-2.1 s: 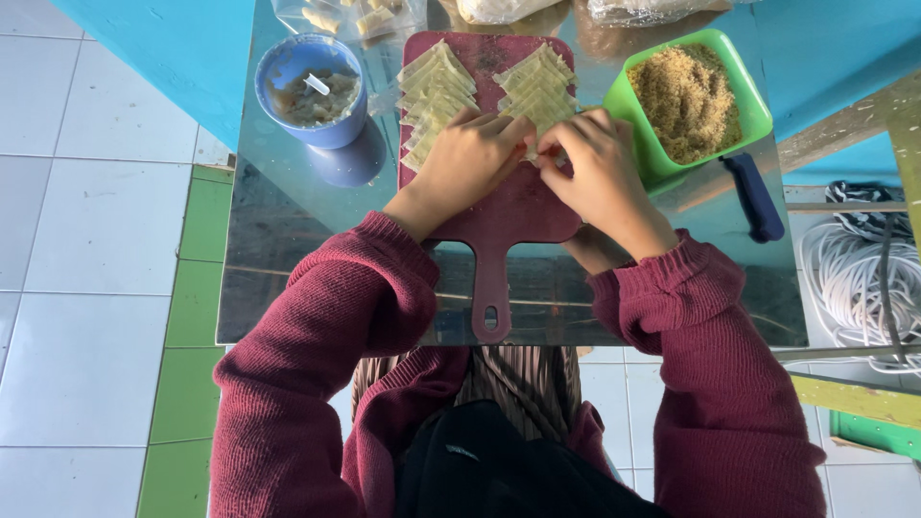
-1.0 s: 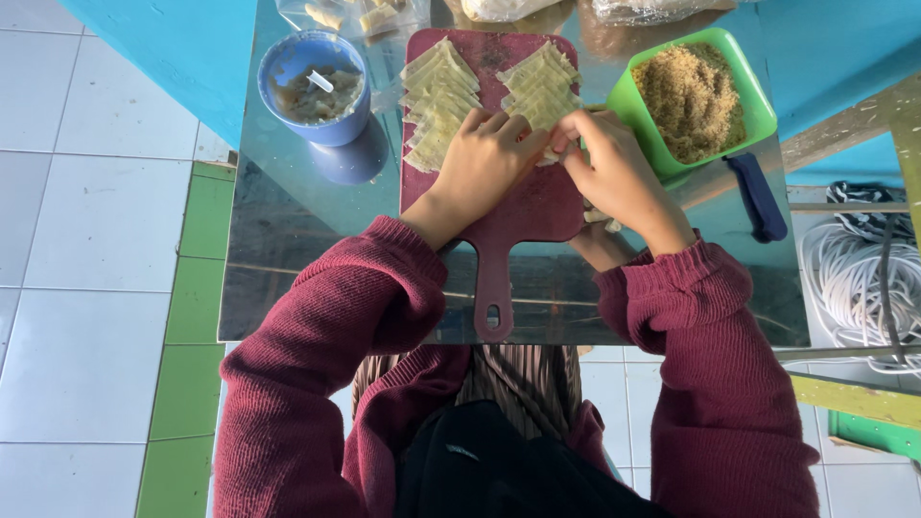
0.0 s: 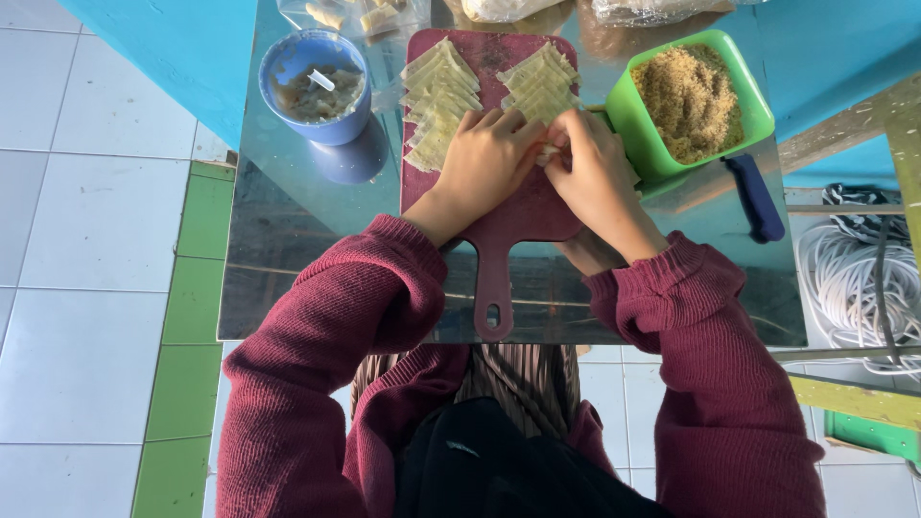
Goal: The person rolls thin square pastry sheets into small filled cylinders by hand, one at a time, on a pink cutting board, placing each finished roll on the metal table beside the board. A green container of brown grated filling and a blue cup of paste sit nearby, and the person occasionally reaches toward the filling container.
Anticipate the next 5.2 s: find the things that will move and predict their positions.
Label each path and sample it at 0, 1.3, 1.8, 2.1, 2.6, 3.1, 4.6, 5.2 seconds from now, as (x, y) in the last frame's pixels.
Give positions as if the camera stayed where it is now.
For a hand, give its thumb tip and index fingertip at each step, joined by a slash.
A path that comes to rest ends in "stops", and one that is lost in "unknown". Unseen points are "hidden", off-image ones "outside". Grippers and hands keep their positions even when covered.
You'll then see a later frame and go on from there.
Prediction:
thin pastry sheet roll: (547, 152) (548, 155) (543, 154) (539, 152) (533, 149) (541, 146) (542, 130) (577, 202)
left hand: (537, 151)/(536, 133) (540, 151)/(538, 144) (536, 145)/(534, 137) (525, 152)/(536, 138) (512, 149)/(527, 130) (531, 138)/(529, 132) (521, 156)/(524, 144) (516, 172)/(528, 149)
right hand: (547, 155)/(557, 134) (550, 154)/(559, 134) (555, 149)/(558, 143) (554, 148)/(553, 145) (552, 151)/(549, 143) (555, 144)/(551, 137) (559, 129)/(553, 112) (597, 207)/(596, 197)

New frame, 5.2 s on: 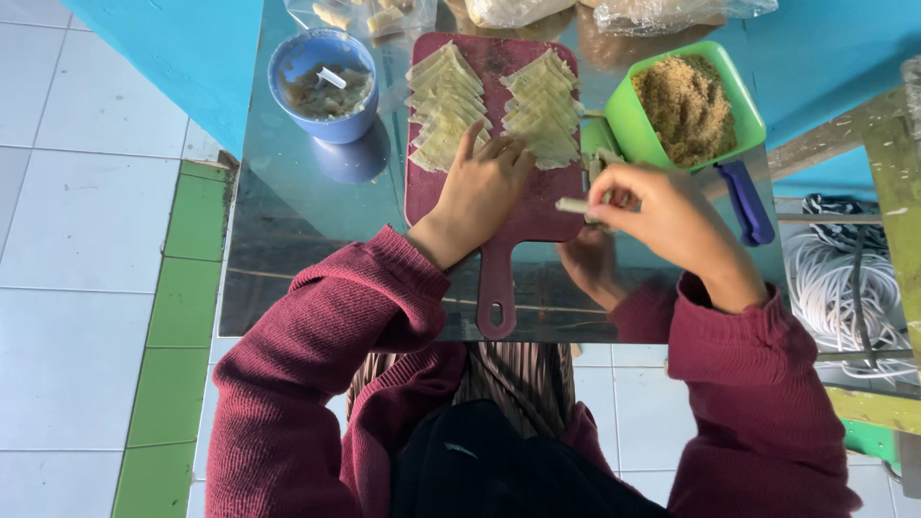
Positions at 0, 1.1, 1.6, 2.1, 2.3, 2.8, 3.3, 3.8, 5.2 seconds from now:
thin pastry sheet roll: (574, 206) (552, 270) stops
thin pastry sheet roll: (435, 151) (435, 151) (435, 151) (435, 151) (435, 151) (435, 151) (435, 151) (445, 154) (455, 154)
left hand: (514, 176)/(526, 154) (506, 167)/(515, 150) (508, 164)/(511, 150) (514, 169)/(528, 148) (518, 175)/(533, 150) (511, 157)/(525, 141) (421, 146)/(425, 127) (449, 172)/(417, 134) (439, 143)/(430, 128)
right hand: (593, 211)/(592, 201) (682, 106)/(681, 109) (544, 152)/(540, 136) (610, 110)/(613, 113) (668, 123)/(670, 106) (676, 112)/(674, 121) (488, 128)/(486, 123) (461, 150)/(455, 141) (473, 147)/(484, 141)

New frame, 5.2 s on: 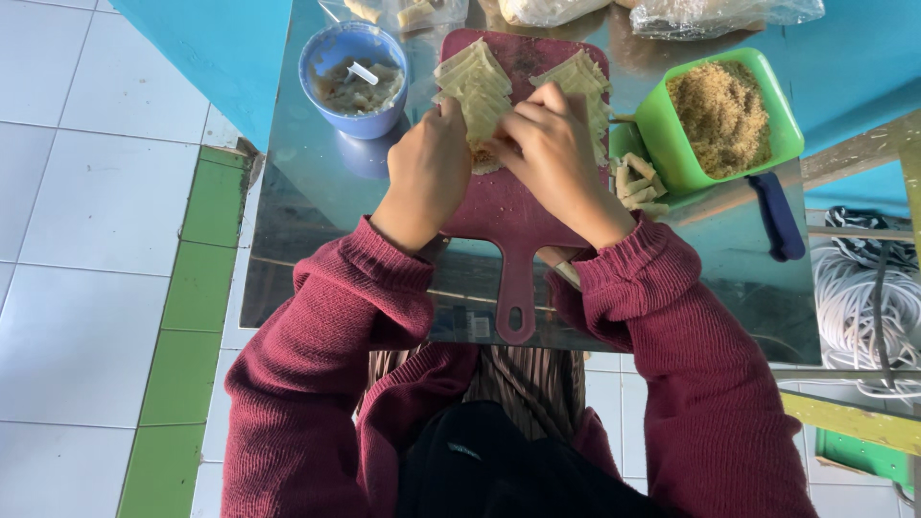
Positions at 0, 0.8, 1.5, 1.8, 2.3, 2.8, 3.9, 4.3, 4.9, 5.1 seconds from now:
left hand: (460, 139)/(451, 124) (468, 150)/(471, 123) (479, 165)/(465, 129) (456, 148)/(468, 140) (471, 151)/(469, 142) (469, 125)/(464, 118) (472, 139)/(474, 132) (475, 142)/(470, 131) (476, 139)/(470, 129) (480, 145)/(472, 130)
right hand: (494, 146)/(506, 139) (509, 150)/(518, 147) (492, 155)/(491, 149) (492, 155)/(489, 151) (500, 158)/(493, 151) (488, 141)/(489, 131) stops

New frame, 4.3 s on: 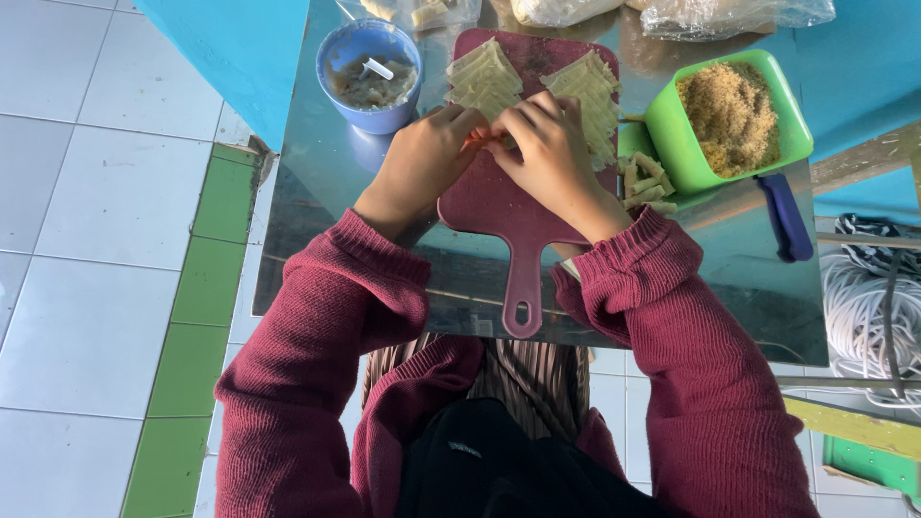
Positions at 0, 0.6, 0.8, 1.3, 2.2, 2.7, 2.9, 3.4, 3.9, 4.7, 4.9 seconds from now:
thin pastry sheet roll: (482, 138) (481, 139) (483, 141) (484, 143) (490, 140) (490, 136) (491, 138) (487, 133) (490, 116) (530, 81) (528, 206)
left hand: (485, 141)/(480, 130) (485, 138)/(480, 128) (489, 144)/(482, 129) (477, 131)/(479, 125) (486, 132)/(481, 121) (486, 136)/(483, 125) (486, 130)/(483, 125) (484, 138)/(478, 125) (476, 130)/(480, 103) (477, 143)/(483, 133) (480, 142)/(486, 120)
right hand: (490, 144)/(500, 134) (490, 148)/(499, 134) (490, 148)/(497, 133) (492, 146)/(499, 128) (497, 145)/(502, 123) (503, 134)/(508, 129) (502, 132)/(505, 127) (503, 141)/(501, 131) (506, 120)/(504, 110) (533, 97)/(540, 84) (594, 142)/(585, 127)

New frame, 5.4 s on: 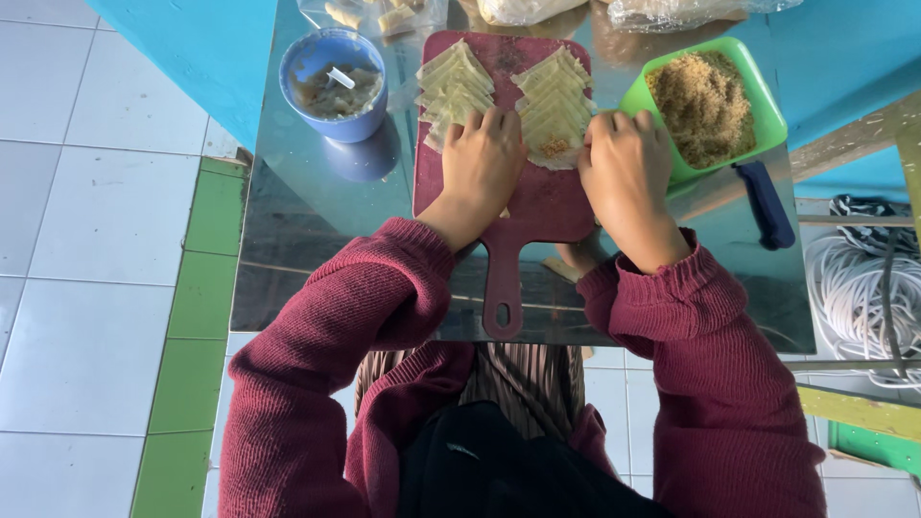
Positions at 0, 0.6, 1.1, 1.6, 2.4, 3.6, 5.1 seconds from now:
left hand: (521, 147)/(510, 132) (543, 146)/(536, 128) (543, 146)/(542, 131) (535, 154)/(536, 144) (538, 159)/(539, 145) (544, 132)/(535, 122) (544, 154)/(539, 138)
right hand: (587, 151)/(592, 144) (573, 148)/(586, 137) (565, 146)/(572, 130) (565, 145)/(569, 130) (558, 154)/(563, 141) (560, 147)/(563, 134) (556, 159)/(562, 144)

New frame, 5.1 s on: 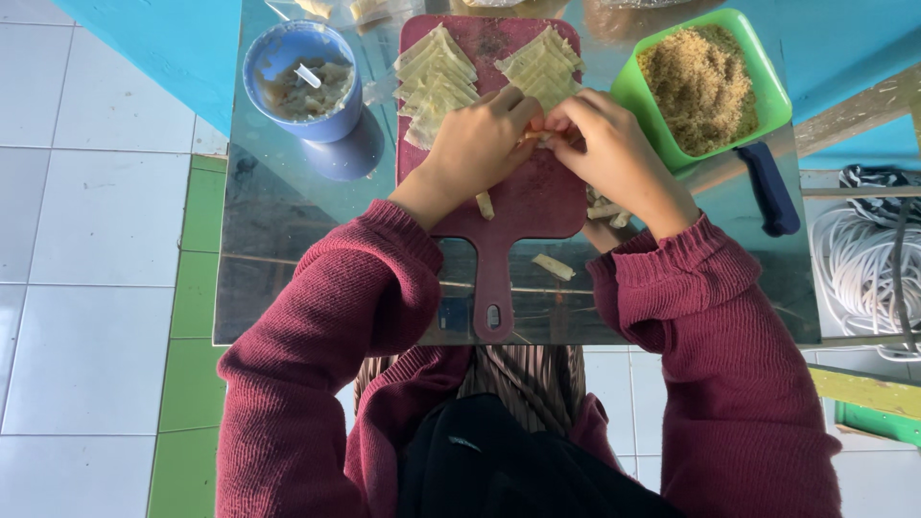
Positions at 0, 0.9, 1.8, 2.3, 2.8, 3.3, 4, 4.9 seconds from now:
thin pastry sheet roll: (540, 135) (546, 131) (546, 121) (546, 107) (562, 89) (589, 185) stops
left hand: (537, 139)/(531, 123) (541, 120)/(533, 116) (532, 111)/(531, 101) (518, 128)/(536, 104) (510, 133)/(522, 121) (510, 130)/(529, 100) (505, 126)/(515, 104) (543, 124)/(532, 114)
right hand: (550, 144)/(555, 129) (559, 128)/(561, 119) (562, 117)/(556, 106) (569, 122)/(553, 101) (566, 95)/(565, 88) (673, 108)/(676, 105) (641, 72)/(635, 78) (559, 121)/(565, 119)

